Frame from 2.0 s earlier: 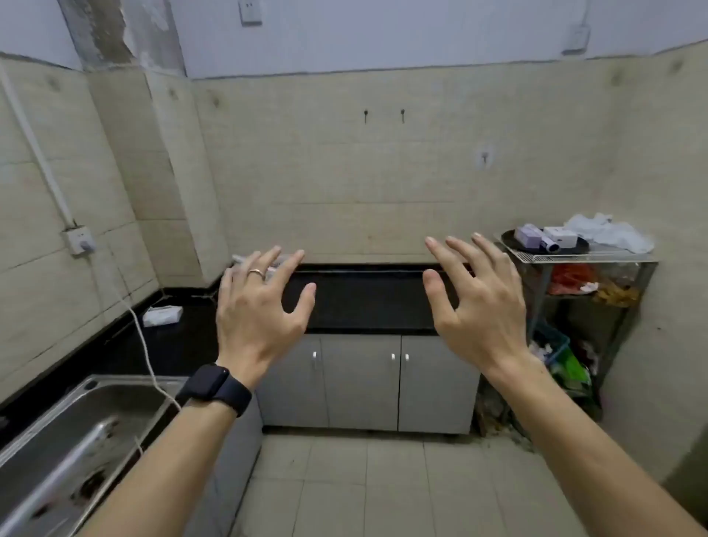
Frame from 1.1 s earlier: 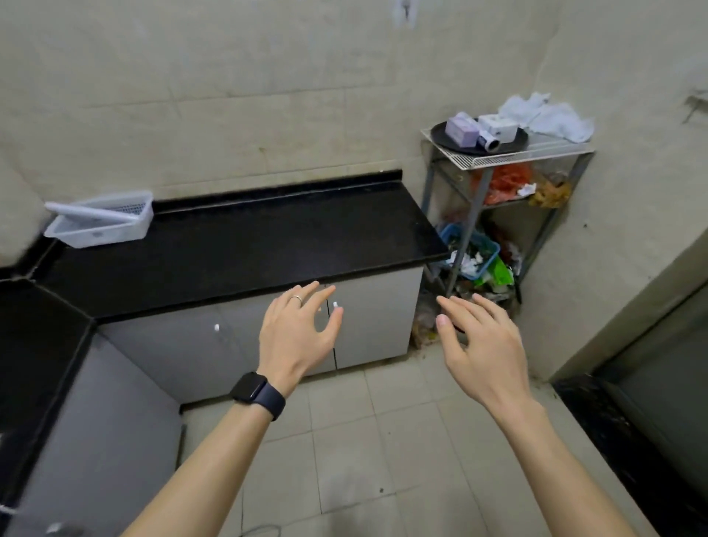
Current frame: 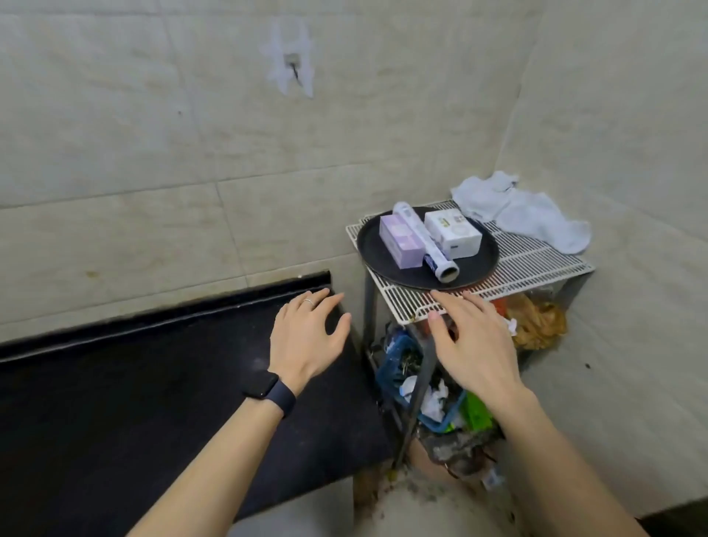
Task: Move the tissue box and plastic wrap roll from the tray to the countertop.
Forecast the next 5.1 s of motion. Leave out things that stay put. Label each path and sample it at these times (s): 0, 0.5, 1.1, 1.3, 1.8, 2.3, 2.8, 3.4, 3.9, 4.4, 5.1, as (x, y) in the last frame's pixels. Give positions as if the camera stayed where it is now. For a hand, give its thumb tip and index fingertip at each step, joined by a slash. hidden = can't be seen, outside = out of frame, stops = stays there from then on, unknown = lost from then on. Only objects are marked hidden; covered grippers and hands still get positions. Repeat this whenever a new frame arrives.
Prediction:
purple tissue box: (400, 240) (400, 240) (400, 240) (391, 240) (386, 230) (352, 252) (272, 315) (202, 411) (199, 410) (196, 411) (187, 395)
printed plastic wrap package: (425, 241) (425, 241) (425, 241) (425, 241) (425, 241) (418, 244) (416, 245) (248, 380) (225, 396) (223, 396) (223, 381)
left hand: (346, 315)/(339, 296) (378, 237)/(369, 223) (377, 261)/(368, 248) (379, 260)/(370, 249) (379, 208)/(369, 218) (352, 241)/(344, 237) (272, 305)/(266, 304) (199, 396)/(190, 402) (192, 400)/(183, 409) (187, 402)/(179, 411) (364, 254)/(356, 236)
right hand: (436, 312)/(436, 292) (418, 226)/(421, 215) (392, 260)/(409, 233) (392, 258)/(406, 234) (390, 240)/(404, 212) (419, 248)/(442, 242) (414, 249)/(422, 258) (248, 404)/(253, 402) (227, 433)/(254, 409) (226, 439)/(250, 418) (413, 235)/(418, 219)

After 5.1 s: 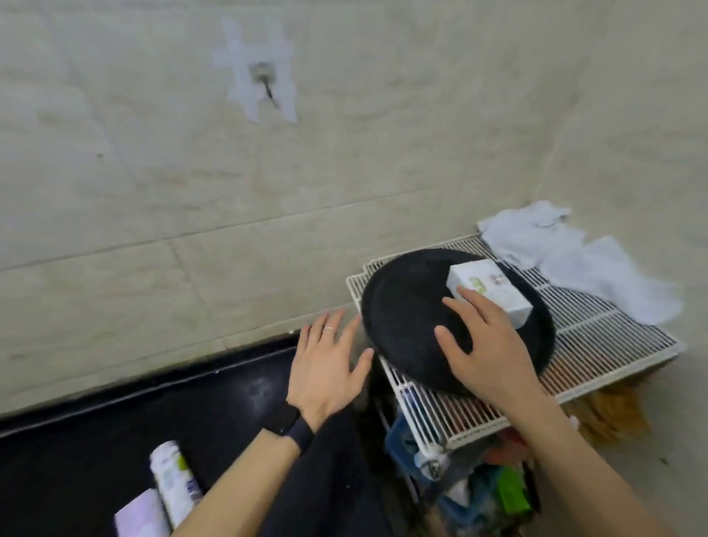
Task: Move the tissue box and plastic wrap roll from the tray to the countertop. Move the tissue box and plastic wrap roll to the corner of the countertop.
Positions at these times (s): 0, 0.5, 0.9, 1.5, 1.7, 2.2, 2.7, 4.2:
purple tissue box: (142, 518) (142, 518) (142, 518) (142, 518) (142, 518) (142, 518) outside hidden
printed plastic wrap package: (177, 487) (177, 487) (177, 487) (177, 487) (177, 487) (177, 487) (169, 532) hidden
white rectangular tissue box: (490, 291) (481, 295) (477, 296) (263, 448) (246, 464) (248, 483) (244, 490) (244, 490)
left hand: (370, 351)/(357, 316) (437, 347)/(421, 318) (428, 334)/(416, 306) (162, 509)/(154, 487) outside/(126, 523) outside/(136, 521) outside unknown
right hand: (440, 327)/(446, 298) (468, 327)/(491, 287) (469, 323)/(492, 286) (265, 485)/(276, 432) (244, 502)/(258, 446) outside/(250, 480) outside/(193, 508) unknown

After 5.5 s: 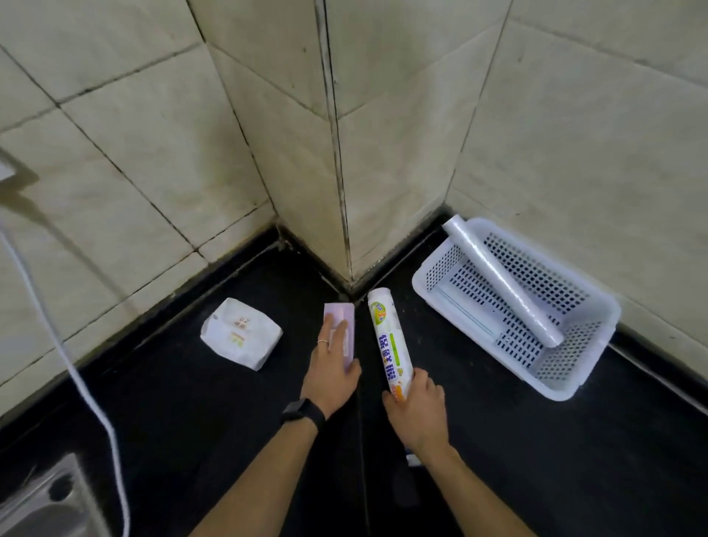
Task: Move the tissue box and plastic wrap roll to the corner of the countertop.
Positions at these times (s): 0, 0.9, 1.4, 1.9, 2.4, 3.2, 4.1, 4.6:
left hand: (358, 362)/(342, 321) (418, 400)/(407, 347) outside outside outside outside outside outside
right hand: (384, 394)/(408, 380) (481, 457)/(487, 420) outside unknown

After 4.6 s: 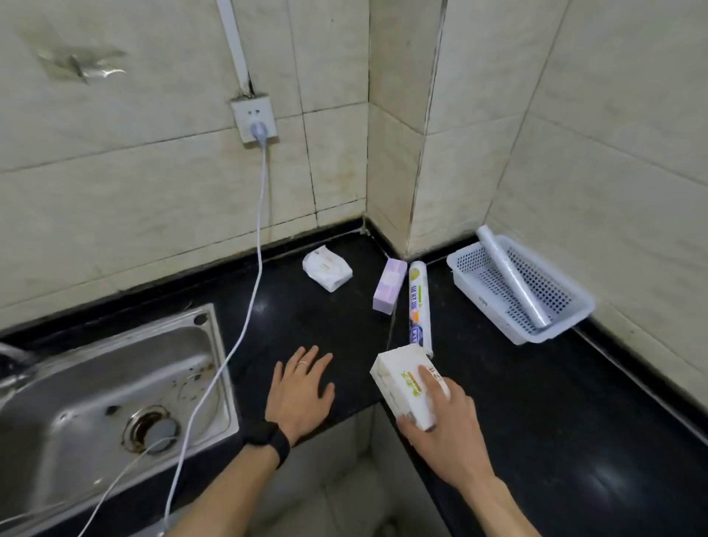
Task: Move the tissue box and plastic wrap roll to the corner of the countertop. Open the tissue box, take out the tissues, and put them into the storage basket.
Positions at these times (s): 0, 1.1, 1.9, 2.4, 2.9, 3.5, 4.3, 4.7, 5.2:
purple tissue box: (389, 286) (389, 286) (389, 286) (393, 282) (415, 307) (468, 353) (455, 354) (459, 358) (472, 352)
white rectangular tissue box: (409, 384) (361, 243) (364, 257) stops
left hand: (332, 382)/(327, 350) (335, 269)/(331, 260) (353, 272)/(347, 260) (404, 296)/(393, 274) (417, 317)/(410, 291) (472, 361)/(485, 333) (465, 365)/(475, 340) (462, 370)/(473, 341) (484, 364)/(485, 333)
right hand: (403, 417)/(427, 365) (351, 248)/(372, 234) (385, 278)/(399, 265) (463, 347)/(472, 344) (464, 346)/(473, 347) (485, 352)/(503, 339) (480, 358)/(489, 355) (497, 367)/(498, 354) (508, 366)/(502, 356)

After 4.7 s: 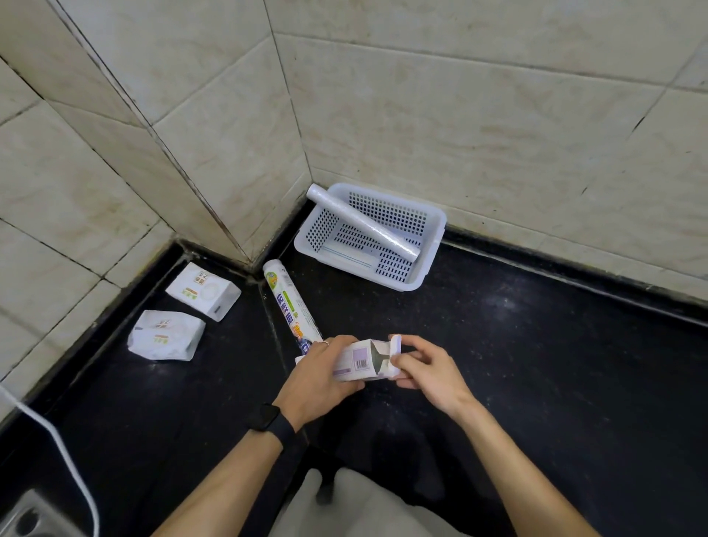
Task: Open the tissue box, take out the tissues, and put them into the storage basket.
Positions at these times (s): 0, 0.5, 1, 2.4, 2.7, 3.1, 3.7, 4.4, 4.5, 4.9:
purple tissue box: (356, 360) (364, 348) (364, 339) (354, 334) (353, 330) (350, 329) (342, 325) (406, 359) (393, 357) (393, 357)
folded clear pack with blue stripe: hidden hidden hidden (377, 332) (377, 322) (390, 330) (419, 301) (379, 248) (371, 254) (366, 263)
left hand: (363, 383)/(358, 342) (378, 373)/(363, 334) (370, 362)/(358, 321) (358, 358)/(367, 302) (365, 352)/(368, 297) (354, 350)/(369, 296) (344, 335)/(346, 289) (397, 343)/(389, 307) (362, 306)/(353, 283) (326, 303)/(315, 282)
right hand: (393, 359)/(387, 340) (402, 347)/(391, 338) (386, 351)/(390, 319) (371, 341)/(375, 319) (371, 330)/(380, 337) (394, 330)/(403, 335) (442, 304)/(450, 300) (393, 245)/(398, 239) (386, 251)/(389, 246) (385, 261)/(389, 266)

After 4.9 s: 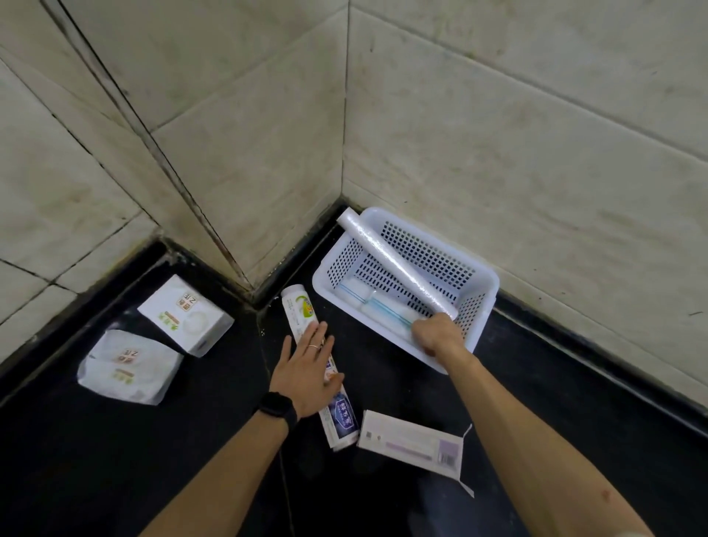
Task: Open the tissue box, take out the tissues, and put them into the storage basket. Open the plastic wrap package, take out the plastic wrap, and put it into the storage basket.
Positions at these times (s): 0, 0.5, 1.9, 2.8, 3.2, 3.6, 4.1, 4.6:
printed plastic wrap package: (319, 368) (312, 373) (300, 395) (319, 369) stops
clear plastic wrap roll: (397, 265) (397, 265) (397, 265) (360, 263) (395, 246) (401, 252) stops
left hand: (343, 370)/(330, 332) (329, 374)/(324, 338) (305, 377)/(272, 328) (333, 272)/(317, 247) (338, 289)/(323, 252) stops
right hand: (420, 326)/(423, 330) (416, 335)/(423, 323) (389, 369)/(400, 334) (385, 283)/(384, 259) (420, 270)/(410, 238) (380, 308)/(389, 294) (389, 319)/(390, 316) (395, 319)/(395, 300)

